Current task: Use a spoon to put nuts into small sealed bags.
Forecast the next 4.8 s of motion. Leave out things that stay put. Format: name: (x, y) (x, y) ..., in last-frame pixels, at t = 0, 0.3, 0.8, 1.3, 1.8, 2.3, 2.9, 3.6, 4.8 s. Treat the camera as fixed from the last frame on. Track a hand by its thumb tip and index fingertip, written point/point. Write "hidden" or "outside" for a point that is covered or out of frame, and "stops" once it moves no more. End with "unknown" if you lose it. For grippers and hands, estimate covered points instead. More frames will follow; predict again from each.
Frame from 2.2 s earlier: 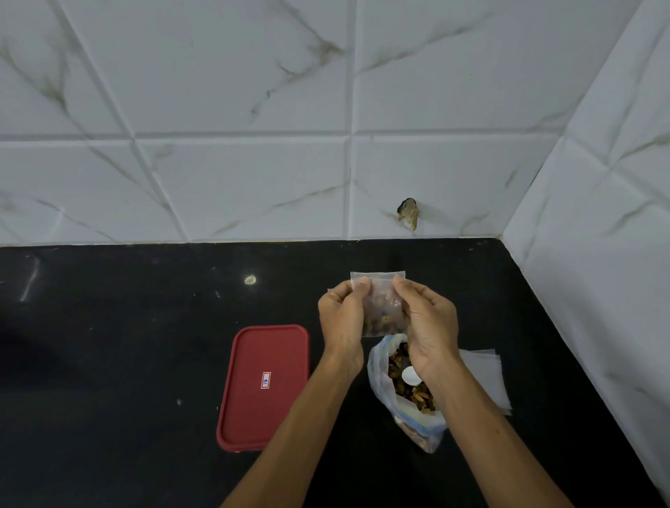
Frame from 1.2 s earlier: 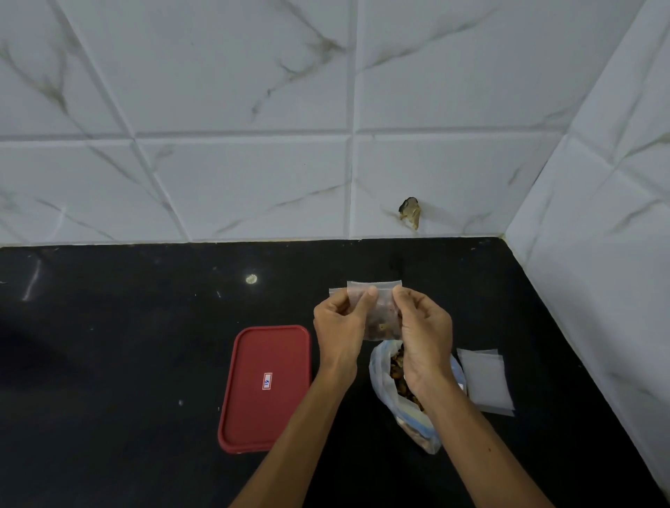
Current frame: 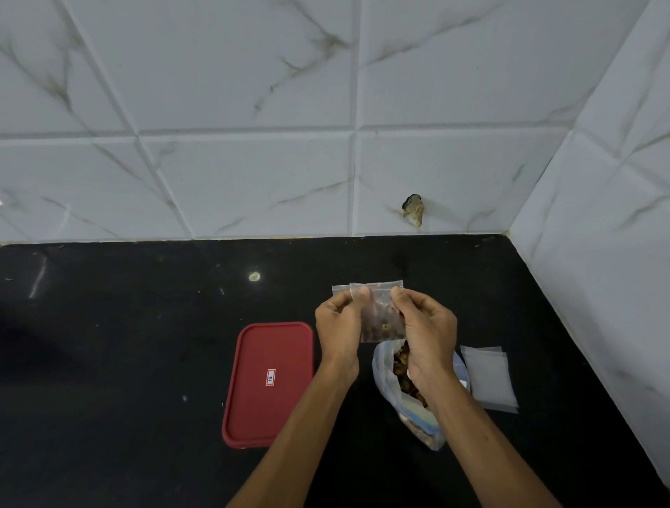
small clear zip bag with nuts: (379, 312) (378, 314) (374, 318) (363, 323) (364, 303) (352, 311) stops
small clear zip bag: (490, 378) (490, 378) (490, 378) (490, 378) (490, 378) (490, 378) (490, 378) (485, 373) (480, 334)
left hand: (365, 292)/(373, 297) (358, 294)/(371, 299) (353, 297)/(368, 307) (356, 310)/(362, 314) (346, 301)/(348, 299) (333, 310)/(334, 308) (409, 312)/(406, 301) (509, 397)/(495, 370) (459, 319)/(467, 335)
right hand: (396, 292)/(395, 293) (394, 294)/(391, 296) (390, 300)/(388, 300) (374, 320)/(372, 322) (377, 294)/(376, 295) (365, 304)/(364, 310) (428, 322)/(425, 318) (500, 386)/(510, 380) (499, 360)/(507, 355)

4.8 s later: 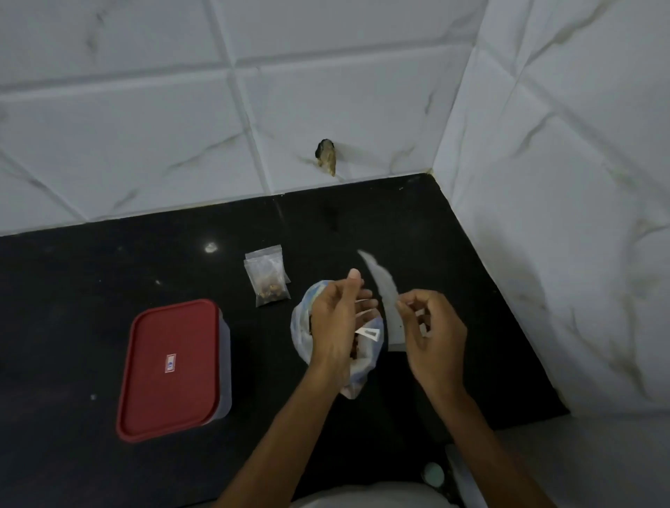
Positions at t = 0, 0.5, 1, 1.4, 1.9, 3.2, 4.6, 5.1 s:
small clear zip bag: (383, 283) (305, 306) (271, 295) (275, 310) (276, 309) (276, 308) (292, 326) (292, 327)
small white plastic spoon: (365, 333) (365, 333) (365, 333) (365, 333) (365, 333) (365, 333) (320, 324) (316, 332)
left hand: (354, 273)/(367, 287) (281, 299)/(287, 298) (266, 305)/(267, 304) (250, 309)/(249, 312) (255, 309)/(254, 301) (257, 292)/(284, 296) (266, 315)/(294, 315) (266, 316)/(293, 317)
right hand: (397, 308)/(402, 302) (323, 338)/(335, 327) (266, 304)/(265, 303) (287, 307)/(285, 319) (279, 312)/(282, 313) (333, 307)/(335, 314) (333, 336)/(321, 327) (325, 333)/(321, 329)

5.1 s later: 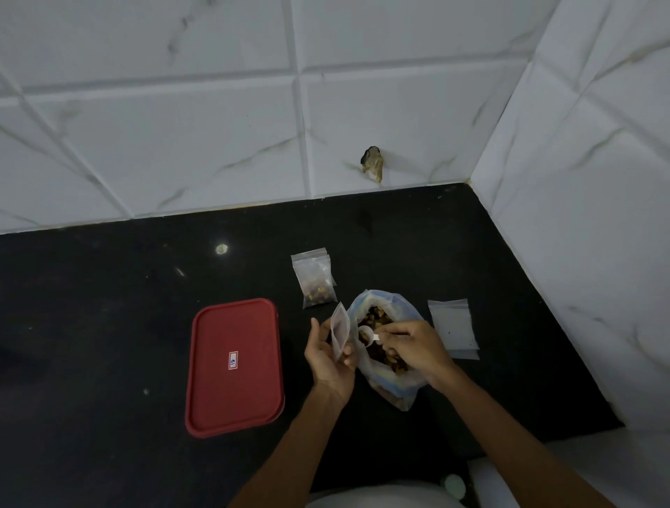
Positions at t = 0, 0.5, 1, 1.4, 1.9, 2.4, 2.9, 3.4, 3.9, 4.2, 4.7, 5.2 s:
small clear zip bag: (340, 330) (336, 328) (341, 328) (338, 327) (339, 327) (346, 325) (348, 309) (344, 316) (349, 348) (349, 343) (345, 340) (347, 337)
small white plastic spoon: (371, 335) (387, 320) (360, 321) (350, 323) (352, 327) (353, 325) (336, 316) (388, 311) (397, 352) (391, 358) (388, 362) (388, 345)
left hand: (319, 317)/(345, 319) (317, 314)/(339, 315) (323, 313)/(345, 317) (324, 313)/(344, 316) (324, 311)/(344, 316) (329, 307)/(348, 307) (334, 296)/(358, 300) (333, 305)/(352, 304) (333, 329)/(357, 331) (335, 327)/(359, 333) (330, 326)/(354, 330) (333, 322)/(354, 325)
right hand: (380, 337)/(375, 333) (406, 325)/(399, 315) (388, 321)/(381, 311) (381, 321)/(374, 310) (380, 325)/(373, 315) (364, 330)/(365, 309) (367, 348)/(364, 324) (408, 324)/(407, 307) (398, 373)/(394, 357) (399, 365)/(393, 358) (396, 369)/(390, 366) (402, 350)/(395, 344)

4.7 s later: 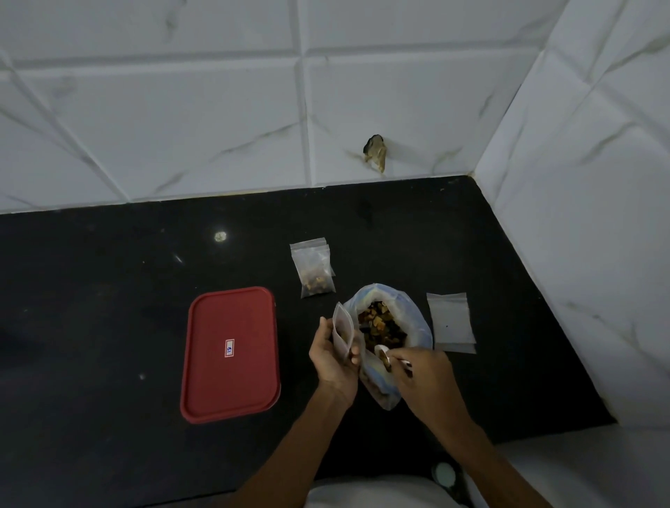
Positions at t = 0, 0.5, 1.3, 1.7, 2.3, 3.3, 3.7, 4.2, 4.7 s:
small clear zip bag: (342, 331) (344, 328) (342, 331) (342, 331) (344, 325) (342, 327) (340, 329) (342, 322) (345, 312)
small white plastic spoon: (386, 355) (386, 337) (362, 324) (349, 331) (363, 303) (372, 335) (374, 331) (379, 307) (344, 303)
left hand: (328, 317)/(352, 321) (331, 313)/(352, 316) (335, 316)/(347, 312) (331, 311)/(347, 312) (331, 311)/(349, 309) (332, 318)/(350, 317) (330, 318)/(347, 317) (331, 309)/(349, 308) (337, 298)/(360, 300)
right hand: (393, 361)/(387, 358) (399, 343)/(392, 336) (379, 325)/(374, 317) (368, 335)/(352, 326) (380, 367)/(382, 338) (380, 341)/(378, 335) (389, 332)/(380, 325) (399, 313)/(392, 302) (380, 331)/(361, 313)

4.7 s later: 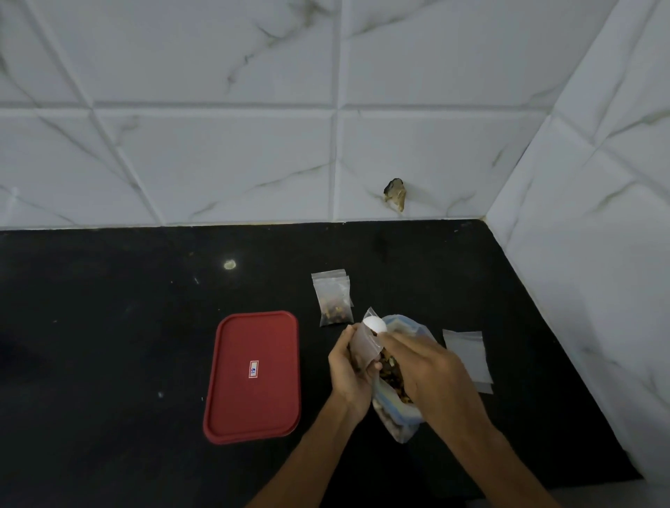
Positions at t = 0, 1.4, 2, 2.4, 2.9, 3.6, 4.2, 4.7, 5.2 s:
small clear zip bag: (365, 340) (369, 326) (380, 304) (373, 300) (371, 302) (373, 306) (366, 308) (365, 310) (364, 314)
small white plastic spoon: (377, 327) (402, 359) stops
left hand: (359, 327)/(381, 330) (358, 319)/(359, 317) (374, 293)/(373, 289) (370, 278)/(371, 279) (368, 281)/(370, 285) (368, 284)/(370, 288) (357, 285)/(363, 294) (351, 289)/(355, 295) (339, 293)/(351, 297)
right hand: (403, 360)/(385, 341) (381, 339)/(383, 321) (397, 282)/(405, 262) (385, 275)/(397, 256) (380, 281)/(399, 266) (386, 284)/(405, 274) (379, 287)/(396, 281) (377, 291)/(395, 284) (378, 299)/(393, 293)

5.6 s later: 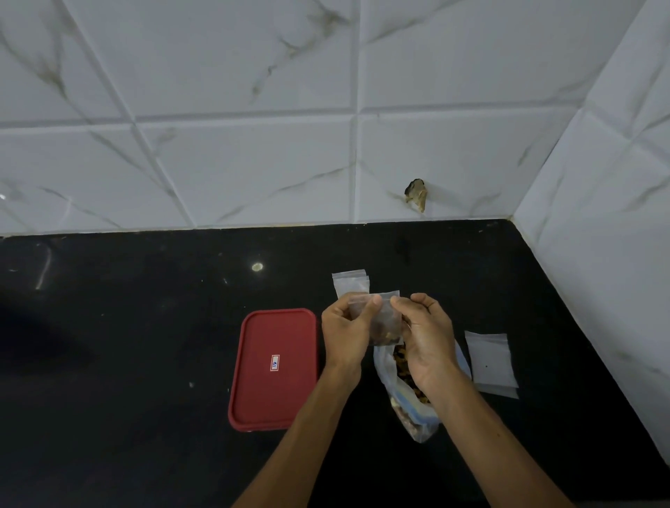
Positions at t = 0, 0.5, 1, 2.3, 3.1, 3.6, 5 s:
small clear zip bag: (381, 318) (373, 303) (362, 301) (361, 311) stops
small clear zip bag: (491, 360) (491, 360) (491, 360) (491, 360) (495, 353) (523, 323) (370, 339)
left hand: (378, 298)/(377, 299) (351, 300)/(353, 296) (343, 300)/(348, 297) (478, 335)/(481, 321) (497, 365)/(492, 347) (478, 325)/(476, 314) (367, 327)/(369, 327)
right hand: (391, 302)/(402, 295) (390, 287)/(390, 285) (376, 286)/(374, 286) (500, 350)/(502, 339) (504, 372)/(511, 356) (528, 342)/(533, 337) (382, 338)/(377, 336)

